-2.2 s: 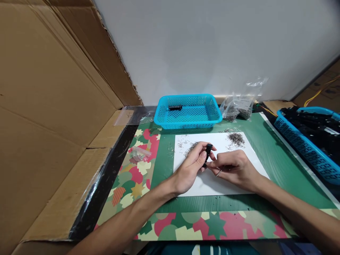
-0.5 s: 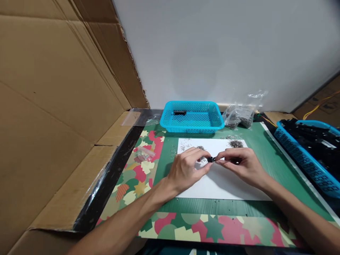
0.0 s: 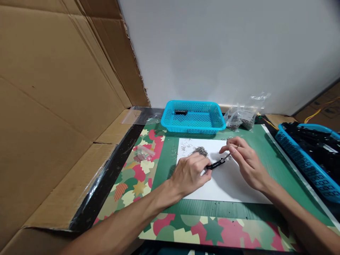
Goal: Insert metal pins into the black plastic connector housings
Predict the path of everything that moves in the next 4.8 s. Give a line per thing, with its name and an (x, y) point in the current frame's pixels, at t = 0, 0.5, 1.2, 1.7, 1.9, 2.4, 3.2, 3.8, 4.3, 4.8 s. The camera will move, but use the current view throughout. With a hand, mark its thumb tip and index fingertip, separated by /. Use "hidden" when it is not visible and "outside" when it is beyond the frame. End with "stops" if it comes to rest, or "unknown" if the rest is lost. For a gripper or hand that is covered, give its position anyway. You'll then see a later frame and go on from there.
black plastic connector housing: (216, 164) (214, 166) (212, 168) (213, 163) (203, 143) (196, 140) (209, 147) (209, 147) stops
thin metal rod tool: (230, 152) (229, 150) (222, 157) (231, 148) (234, 148) (220, 151) (231, 153) stops
left hand: (208, 169)/(210, 167) (209, 170)/(210, 169) (212, 171)/(210, 171) (210, 166)/(210, 164) (202, 148)/(196, 148) (201, 144)/(199, 142) (212, 156)/(213, 158) (212, 159)/(215, 159) (214, 162)/(217, 160) (217, 162)/(218, 162)
right hand: (230, 148)/(220, 154) (221, 157)/(221, 158) (216, 164)/(216, 168) (223, 155)/(222, 157) (238, 140)/(234, 150) (221, 152)/(220, 155) (228, 154)/(230, 157) (231, 153)/(230, 156) (228, 156)/(228, 158) (226, 153)/(227, 157)

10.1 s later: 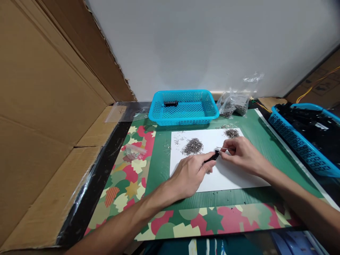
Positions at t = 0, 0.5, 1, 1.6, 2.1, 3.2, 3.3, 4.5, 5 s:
black plastic connector housing: (212, 157) (212, 156) (213, 157) (212, 156) (212, 155) (211, 155) (211, 155) (213, 155) (210, 147)
thin metal rod tool: (223, 149) (223, 148) (223, 147) (222, 147) (222, 148) (224, 145) (225, 144) hidden (221, 137)
left hand: (215, 161)/(219, 154) (217, 161)/(220, 155) (217, 161)/(220, 156) (216, 159)/(217, 152) (215, 158)/(217, 153) (214, 158)/(216, 157) (214, 158)/(216, 154) (214, 157)/(218, 158) (211, 154)/(215, 140)
right hand: (221, 153)/(226, 158) (222, 153)/(222, 156) (219, 150)/(221, 154) (220, 151)/(221, 154) (220, 150)/(222, 157) (223, 141)/(224, 145) (223, 140)/(225, 144) (218, 147)/(224, 148) (218, 142)/(216, 143)

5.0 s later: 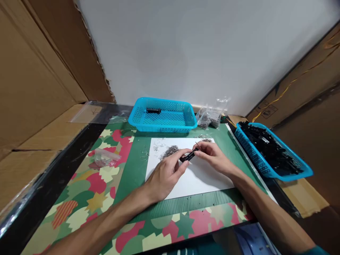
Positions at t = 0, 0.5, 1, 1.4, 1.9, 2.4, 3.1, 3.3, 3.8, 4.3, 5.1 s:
black plastic connector housing: (188, 156) (277, 137) hidden hidden hidden hidden hidden hidden hidden hidden hidden
black plastic connector housing: (154, 111) (154, 111) (154, 111) (156, 113) (158, 108) (159, 112) (168, 140) (169, 140) (170, 143) (173, 149) (178, 150)
thin metal rod tool: (198, 147) (214, 135) (231, 124) (195, 148) (184, 157) (183, 158) (184, 159) (185, 159) (184, 161) (189, 155) (189, 155)
left hand: (188, 162)/(193, 149) (170, 147)/(177, 144) (139, 116)/(143, 115) (157, 111)/(156, 106) (160, 109)/(161, 106) (159, 109)/(153, 113) (176, 150)/(175, 146) (175, 147)/(175, 148) (173, 144)/(172, 139) (178, 149)/(178, 155) (185, 157)/(183, 162)
right hand: (195, 151)/(194, 153) (280, 131)/(279, 138) (237, 130)/(235, 131) (194, 147)/(193, 153) (183, 160)/(181, 160) (186, 161)/(184, 164) (184, 161)/(185, 165) (184, 161)/(183, 164) (185, 164)/(184, 168) (189, 155)/(188, 158) (187, 157)/(186, 158)

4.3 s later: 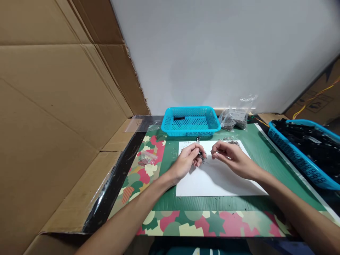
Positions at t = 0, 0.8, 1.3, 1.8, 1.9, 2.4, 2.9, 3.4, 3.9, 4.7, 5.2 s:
black plastic connector housing: (199, 147) (203, 148) (204, 147) (209, 149) (209, 149) (211, 149) (211, 149) (209, 154) (212, 155) (211, 163) (209, 164)
thin metal rod tool: (214, 153) (214, 153) (212, 160) (210, 168) (209, 168) (208, 167) (212, 166) (220, 163) (222, 150) (220, 147) (218, 151)
left hand: (203, 147)/(204, 153) (210, 155)/(209, 159) (206, 151)/(206, 142) (206, 153)/(213, 145) (206, 153)/(213, 146) (207, 153)/(213, 148) (206, 148)/(209, 154) (212, 158)/(210, 150) (208, 161)/(207, 156) (209, 167)/(210, 164) (211, 167)/(210, 165)
right hand: (214, 153)/(214, 156) (213, 155)/(211, 156) (215, 155)/(214, 156) (215, 161)/(208, 164) (215, 161)/(208, 164) (214, 161)/(208, 164) (215, 158)/(208, 158) (218, 154)/(213, 156) (220, 150)/(210, 148) (212, 156)/(212, 161) (211, 159)/(212, 164)

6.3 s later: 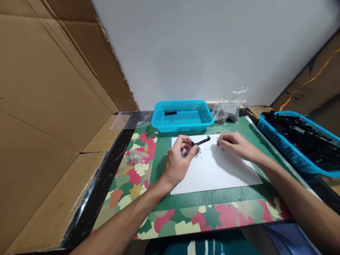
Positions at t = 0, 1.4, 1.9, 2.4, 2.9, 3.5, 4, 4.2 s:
black plastic connector housing: (201, 142) (207, 156) stops
thin metal rod tool: (218, 145) (214, 146) (212, 146) (213, 144) (213, 147) (213, 148) (217, 136) (219, 139)
left hand: (197, 146)/(192, 144) (205, 166)/(207, 160) (206, 168)/(208, 161) (207, 168)/(208, 161) (208, 168)/(209, 162) (207, 167)/(208, 161) stops
right hand: (218, 142)/(219, 147) (215, 152)/(215, 154) (213, 150)/(213, 153) (211, 149)/(214, 155) (210, 150)/(217, 155) (211, 150)/(211, 155) (216, 136)/(214, 143) (218, 131)/(218, 143)

